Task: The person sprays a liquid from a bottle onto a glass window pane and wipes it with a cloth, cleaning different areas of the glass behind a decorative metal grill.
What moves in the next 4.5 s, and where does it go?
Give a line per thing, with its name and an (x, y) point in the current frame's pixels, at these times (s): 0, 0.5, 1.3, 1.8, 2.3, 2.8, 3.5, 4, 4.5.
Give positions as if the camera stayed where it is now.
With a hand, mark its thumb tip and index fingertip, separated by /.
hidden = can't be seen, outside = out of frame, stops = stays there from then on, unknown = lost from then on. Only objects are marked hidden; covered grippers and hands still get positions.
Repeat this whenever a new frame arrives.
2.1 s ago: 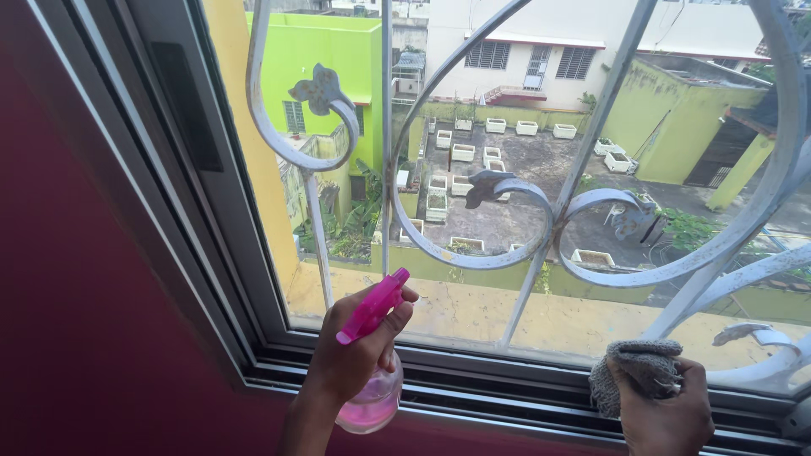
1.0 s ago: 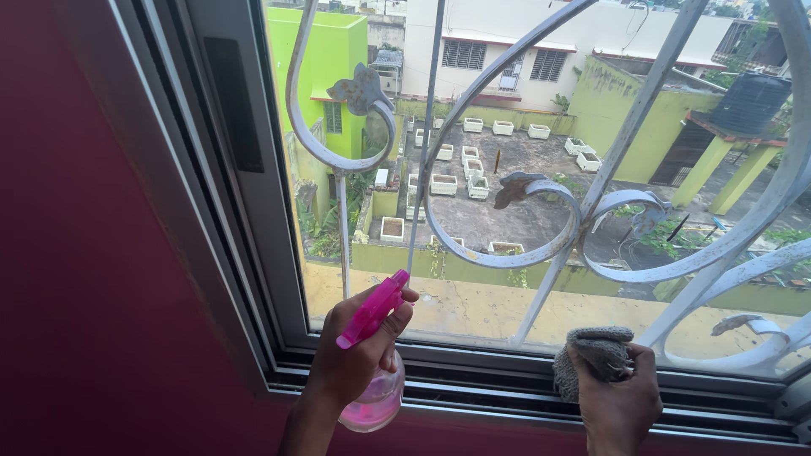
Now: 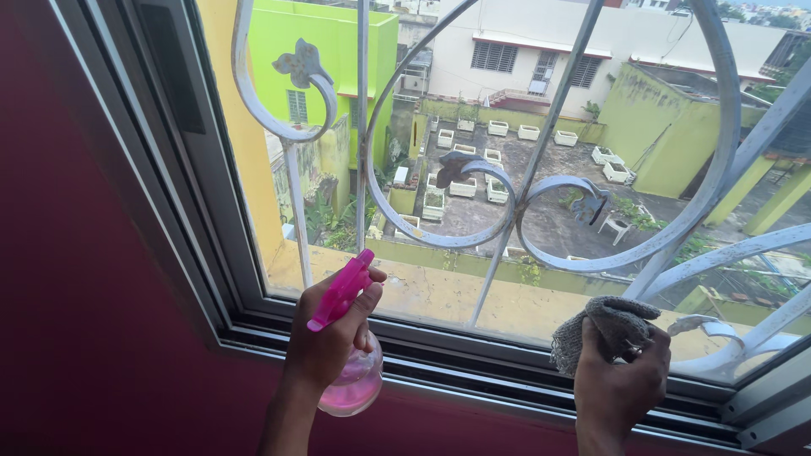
pink spray bottle: (350, 337) (339, 333) (299, 334) (285, 338) (268, 357) (255, 358) (264, 344) (269, 333) (266, 331)
grey cleaning cloth: (604, 332) (599, 334) (543, 330) (518, 335) (474, 327) (470, 334) (497, 331) (476, 324) (459, 324)
left hand: (377, 285)/(382, 281) (370, 283)/(375, 281) (337, 290)/(351, 290) (319, 291)/(335, 291) (302, 308)/(316, 305) (284, 320)/(299, 312) (291, 298)/(306, 289) (302, 287)/(315, 278) (297, 290)/(312, 283)
right hand: (587, 318)/(633, 323) (579, 321)/(614, 330) (532, 310)/(564, 328) (503, 315)/(534, 328) (460, 309)/(491, 318) (477, 317)/(505, 317) (490, 313)/(520, 317) (468, 306)/(497, 310) (446, 309)/(475, 312)

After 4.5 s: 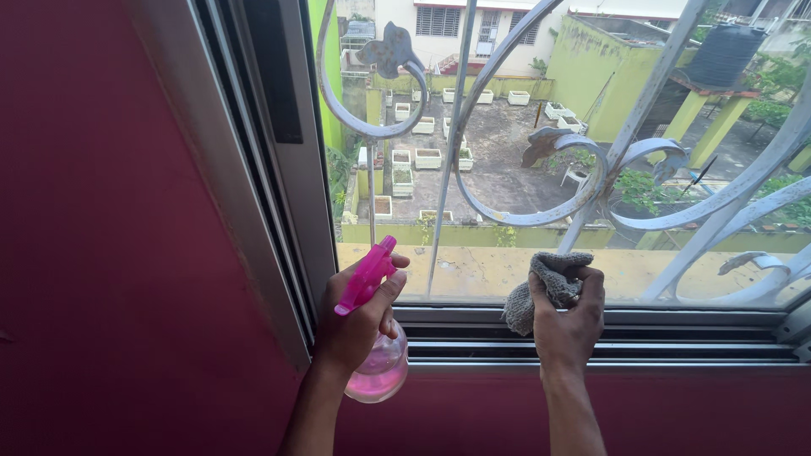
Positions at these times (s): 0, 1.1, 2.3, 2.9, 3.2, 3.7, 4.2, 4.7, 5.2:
pink spray bottle: (374, 322) (369, 343) (370, 323) (356, 336) (350, 343) (342, 352) (347, 359) (361, 355) (361, 330)
grey cleaning cloth: (546, 288) (520, 295) (633, 241) (569, 246) (553, 247) (543, 249) (512, 257) (513, 265) (541, 271)
left hand: (400, 276)/(406, 268) (392, 288)/(396, 279) (390, 267)/(394, 268) (381, 277)/(389, 284) (373, 282)/(384, 289) (363, 290)/(375, 295) (373, 302)/(379, 299) (384, 297)/(391, 294) (385, 274)/(391, 270)
right hand: (531, 275)/(559, 274) (513, 292)/(529, 280) (611, 245)/(654, 226) (550, 249)/(583, 233) (535, 251)/(569, 229) (524, 253)/(554, 235) (497, 265)/(522, 240) (502, 278)/(520, 250) (529, 284)/(546, 259)

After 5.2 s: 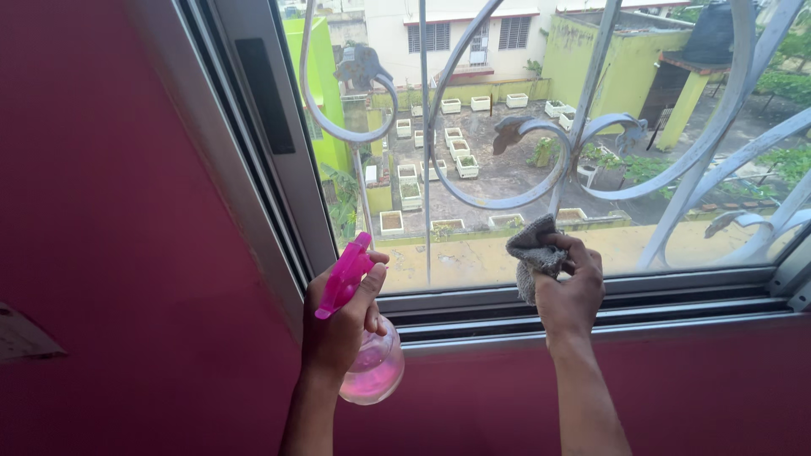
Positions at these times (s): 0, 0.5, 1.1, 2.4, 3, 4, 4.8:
pink spray bottle: (364, 322) (369, 309) (394, 309) (382, 270) (394, 301) (365, 311) (362, 311)
grey cleaning cloth: (536, 253) (530, 256) (509, 259) (500, 265) (550, 289) (503, 258) (483, 265)
left hand: (381, 266)/(387, 263) (388, 255)/(394, 254) (416, 255)/(420, 252) (398, 213)/(386, 222) (401, 243)/(398, 241) (374, 259)/(377, 257) (375, 259)/(378, 256)
right hand: (526, 267)/(540, 241) (519, 267)/(538, 243) (507, 281)/(520, 253) (499, 265)/(522, 247) (536, 287)/(564, 273) (502, 277)/(519, 254) (491, 284)/(500, 259)

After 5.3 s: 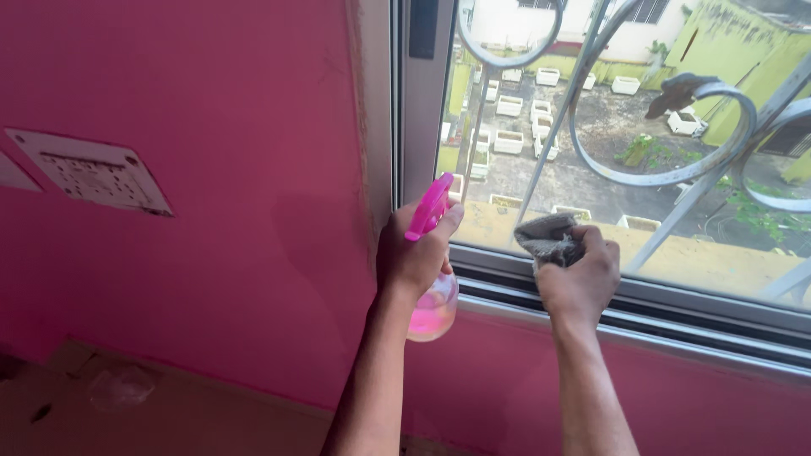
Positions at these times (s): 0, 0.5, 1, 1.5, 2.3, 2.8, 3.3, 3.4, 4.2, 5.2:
pink spray bottle: (431, 262) (419, 262) (413, 268) (404, 268) (413, 266) (410, 266) (419, 269) (415, 266) (413, 262) (406, 281)
grey cleaning cloth: (549, 241) (519, 230) (548, 215) (585, 193) (512, 193) (496, 198) (520, 136) (517, 137) (503, 164) (493, 160)
left hand: (458, 209)/(459, 211) (446, 207)/(449, 214) (439, 215)/(443, 212) (436, 218)/(442, 219) (449, 219)/(451, 221) (445, 221)/(448, 222) (450, 221)/(452, 222) (449, 221)/(452, 222) (446, 216)/(449, 219) (438, 229)/(440, 233)
right hand: (545, 261)/(570, 236) (516, 247)/(538, 224) (532, 224)/(572, 203) (568, 197)/(608, 176) (517, 212)/(521, 182) (505, 225)/(496, 196) (539, 164)/(521, 139) (531, 170)/(513, 140) (515, 191)/(492, 165) (512, 185)/(490, 157)

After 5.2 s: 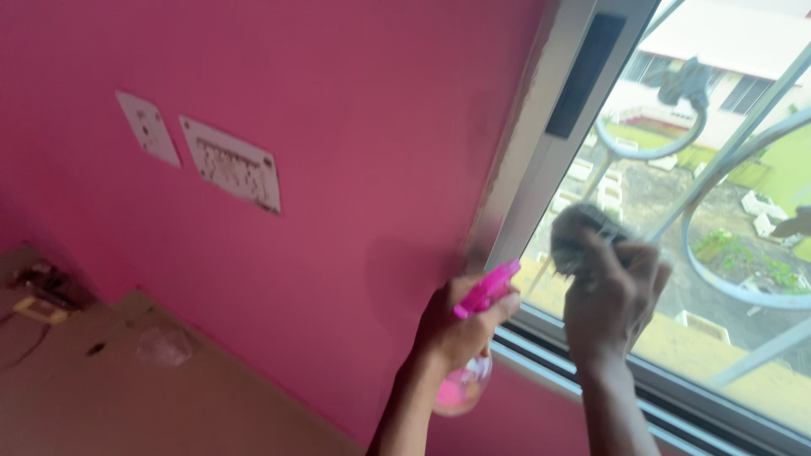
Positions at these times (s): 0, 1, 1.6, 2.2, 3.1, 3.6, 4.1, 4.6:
pink spray bottle: (470, 341) (497, 347) (519, 362) (519, 360) (336, 432) outside outside outside
grey cleaning cloth: (585, 239) (540, 266) (536, 287) (534, 293) (403, 357) outside outside outside
left hand: (518, 298)/(515, 300) (526, 284)/(518, 289) (549, 280)/(538, 270) (531, 272)/(520, 268) (373, 334)/(376, 329) (312, 438)/(291, 425) (286, 447)/(270, 437) outside
right hand: (600, 270)/(584, 236) (543, 292)/(527, 265) (540, 290)/(532, 290) (540, 302)/(520, 287) (402, 363)/(400, 334) outside/(346, 432) outside/(323, 443) outside/(317, 454)

